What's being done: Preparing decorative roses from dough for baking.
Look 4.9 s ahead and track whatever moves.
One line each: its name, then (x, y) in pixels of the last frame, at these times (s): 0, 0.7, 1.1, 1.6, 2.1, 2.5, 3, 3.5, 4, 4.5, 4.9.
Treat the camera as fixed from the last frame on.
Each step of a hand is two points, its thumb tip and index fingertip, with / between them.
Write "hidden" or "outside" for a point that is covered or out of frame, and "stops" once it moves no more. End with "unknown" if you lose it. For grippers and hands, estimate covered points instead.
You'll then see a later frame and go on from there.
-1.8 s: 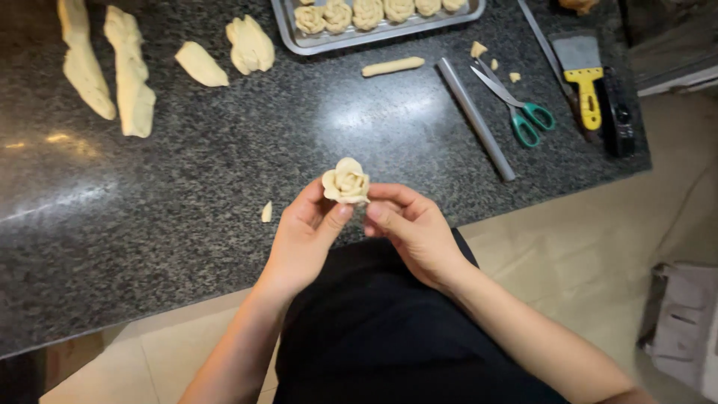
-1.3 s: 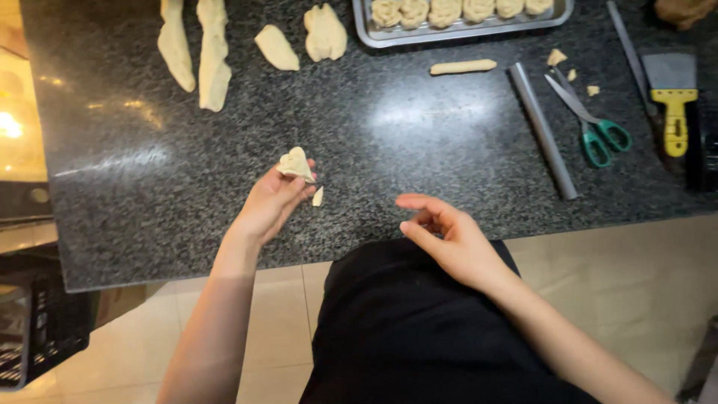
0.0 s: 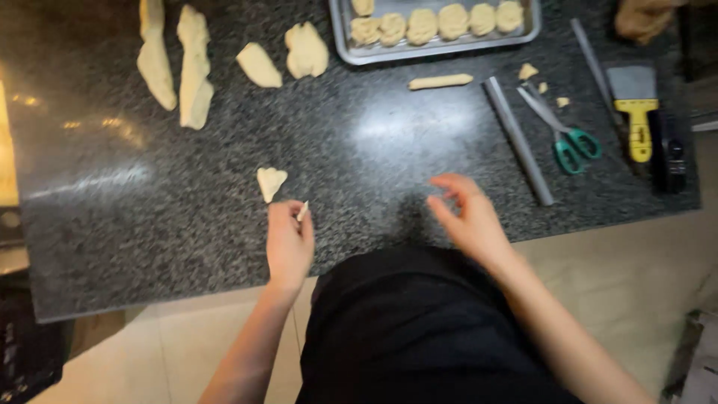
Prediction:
gray rolling pin: (519, 140) (519, 140) (519, 140) (519, 140) (509, 126) (518, 124) (518, 130) (435, 179) (430, 177) (419, 154) (423, 155)
left hand: (307, 213)/(300, 208) (451, 123)/(452, 113) (498, 68)/(503, 58) (563, 72)/(566, 67) (472, 172)/(477, 160) (458, 194)/(460, 168) (462, 197)/(462, 165) (436, 184)/(419, 151) (425, 161)/(398, 136) (409, 116)/(381, 82) (405, 118)/(383, 85)
right hand: (431, 202)/(434, 182) (591, 145)/(593, 136) (606, 132)/(607, 124) (595, 151)/(594, 142) (548, 156)/(562, 132) (543, 162)/(563, 138) (542, 174)/(555, 156) (481, 182)/(468, 170) (457, 144)/(459, 109) (437, 95)/(441, 63) (448, 98)/(445, 85)

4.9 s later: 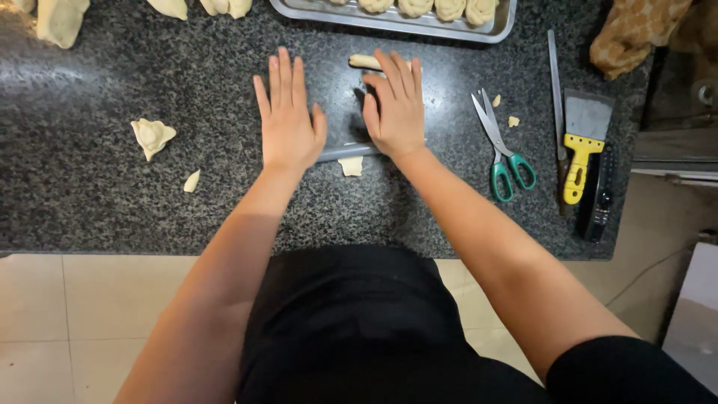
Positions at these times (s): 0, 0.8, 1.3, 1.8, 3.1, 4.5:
gray rolling pin: (343, 151) (350, 177) (345, 163) (341, 150) (348, 163) (349, 150)
small dough piece: (351, 165) (351, 165) (351, 165) (348, 143) (354, 157) (354, 157)
left hand: (315, 107)/(292, 58) (330, 172)/(308, 135) (324, 141)/(294, 101) (325, 119)/(301, 67) (330, 153)/(309, 113) (332, 167)/(333, 125)
right hand: (368, 97)/(368, 80) (372, 171)/(380, 135) (367, 133)/(372, 95) (365, 111)/(372, 74) (370, 173)/(376, 139) (376, 132)/(390, 101)

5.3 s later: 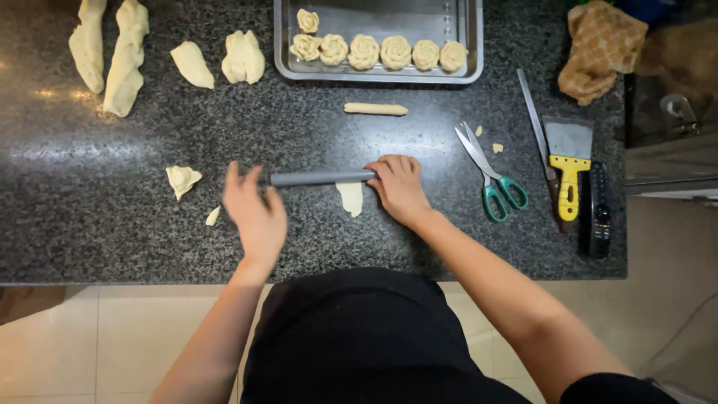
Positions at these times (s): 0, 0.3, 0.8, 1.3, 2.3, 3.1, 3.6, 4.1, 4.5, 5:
dough rose: (182, 180) (182, 180) (183, 181) (173, 182) (174, 179) (173, 183) (169, 182) (146, 188) (133, 198) (90, 193)
gray rolling pin: (342, 176) (418, 141) (422, 148) stops
small dough piece: (350, 195) (350, 195) (350, 195) (322, 176) (305, 190) (243, 188) (228, 189) (223, 198) hidden hidden
left hand: (275, 189)/(260, 168) (174, 204)/(144, 193) (172, 182)/(166, 177) (183, 187)/(163, 175) (183, 208)/(181, 153) (188, 210)/(173, 158) (181, 209)/(169, 158) (161, 224)/(149, 163) (162, 232)/(119, 154) (134, 213)/(66, 147)
right hand: (371, 183)/(369, 167) (437, 177)/(445, 168) (403, 180)/(418, 164) (315, 178)/(316, 160) (305, 186)/(299, 179) (196, 238)/(230, 184) (148, 254)/(212, 186) (107, 297)/(210, 201) (79, 336)/(192, 204) (16, 354)/(170, 207)

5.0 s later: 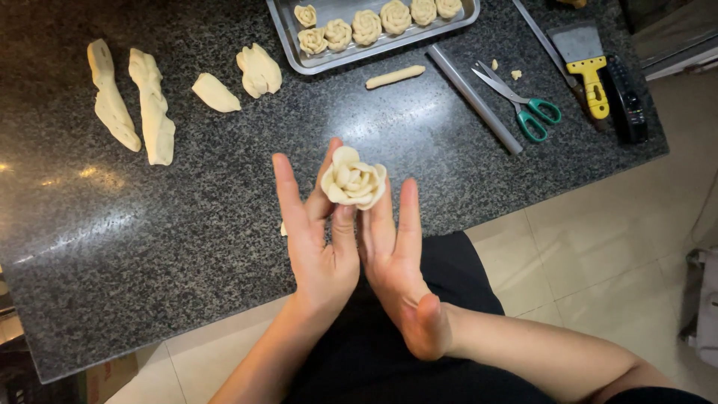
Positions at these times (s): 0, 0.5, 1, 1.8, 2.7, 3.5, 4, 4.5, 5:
dough rose: (353, 180) (345, 177) (361, 202) (366, 202) (358, 193) (332, 205) (344, 205) stops
left hand: (348, 203)/(278, 159) (341, 200)/(272, 149) (344, 214)/(310, 148) (329, 196)/(318, 140) (379, 220)/(351, 164) (349, 223)/(331, 176) (348, 232)/(339, 177) (368, 223)/(340, 181) (363, 219)/(334, 177)
right hand: (441, 300)/(408, 176) (444, 283)/(412, 174) (387, 213)/(397, 202) (377, 220)/(386, 216) (378, 210)/(377, 206) (355, 235)/(370, 179) (346, 231)/(375, 181) (350, 228)/(383, 184) (342, 235)/(374, 175)

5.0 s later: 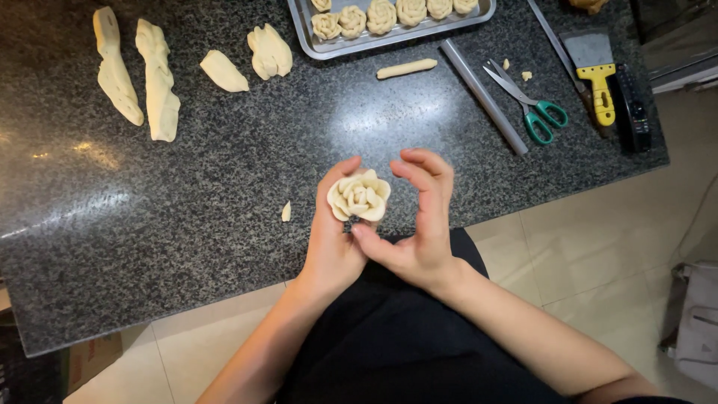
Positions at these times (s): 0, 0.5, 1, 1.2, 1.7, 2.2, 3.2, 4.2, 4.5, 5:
dough rose: (359, 196) (364, 217) (363, 197) (352, 193) (256, 188) stops
green-handled scissors: (527, 102) (527, 102) (527, 102) (527, 102) (527, 102) (527, 102) (527, 102) (438, 160) stops
thin dough roll: (406, 68) (406, 68) (406, 68) (406, 68) (406, 68) (406, 68) (472, 86) (417, 160) (409, 165) (410, 168)
left hand: (378, 212)/(352, 167) (375, 233)/(311, 155) (367, 225)/(301, 156) (362, 214)/(342, 186) (265, 199)/(244, 186) (279, 206)/(251, 188) (454, 104)/(443, 93) (394, 166)/(392, 155) (384, 167)/(385, 162) (393, 171)/(395, 163)
right hand: (358, 226)/(398, 168) (340, 244)/(352, 175) (344, 223)/(352, 185) (341, 221)/(347, 176) (362, 193)/(368, 166) (419, 171)/(426, 149) (580, 125)/(590, 105) (478, 174)/(461, 153) (476, 174)/(456, 155) (473, 168)/(450, 158)

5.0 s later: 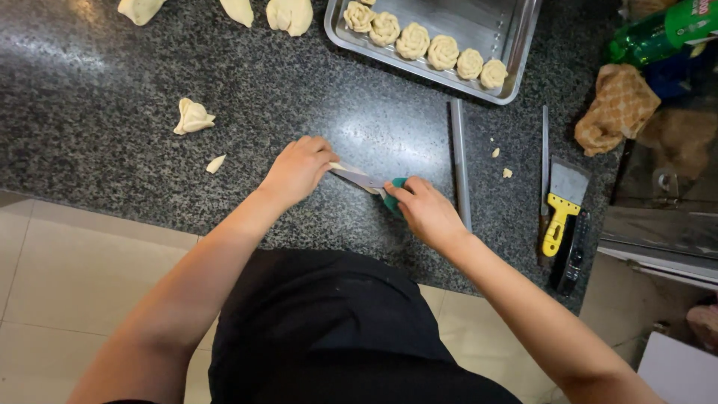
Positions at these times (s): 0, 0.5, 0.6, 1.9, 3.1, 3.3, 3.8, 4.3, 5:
gray rolling pin: (461, 167) (461, 167) (461, 167) (461, 167) (461, 167) (461, 167) (455, 163) (326, 183) (318, 153)
green-handled scissors: (379, 186) (389, 189) (383, 192) (503, 198) stops
thin dough roll: (348, 175) (348, 176) (348, 176) (348, 176) (410, 138) (414, 147) (412, 140) stops
small pointed dough sliver: hidden (317, 153) (316, 157) (290, 175) (320, 169) (323, 170) (317, 172) stops
left hand: (329, 168)/(335, 162) (308, 154)/(310, 144) (305, 156)/(306, 147) (295, 184)/(285, 177) (321, 162)/(317, 155) (323, 162)/(316, 159) (319, 171)/(316, 165) (285, 174)/(276, 151) (292, 88)/(263, 53)
right hand: (400, 207)/(386, 186) (404, 220)/(400, 192) (399, 222)/(394, 195) (488, 218)/(507, 207) (409, 147)/(417, 142) (423, 165)/(436, 153) (448, 197)/(466, 179) (365, 197)/(354, 176) (337, 106)/(352, 79)

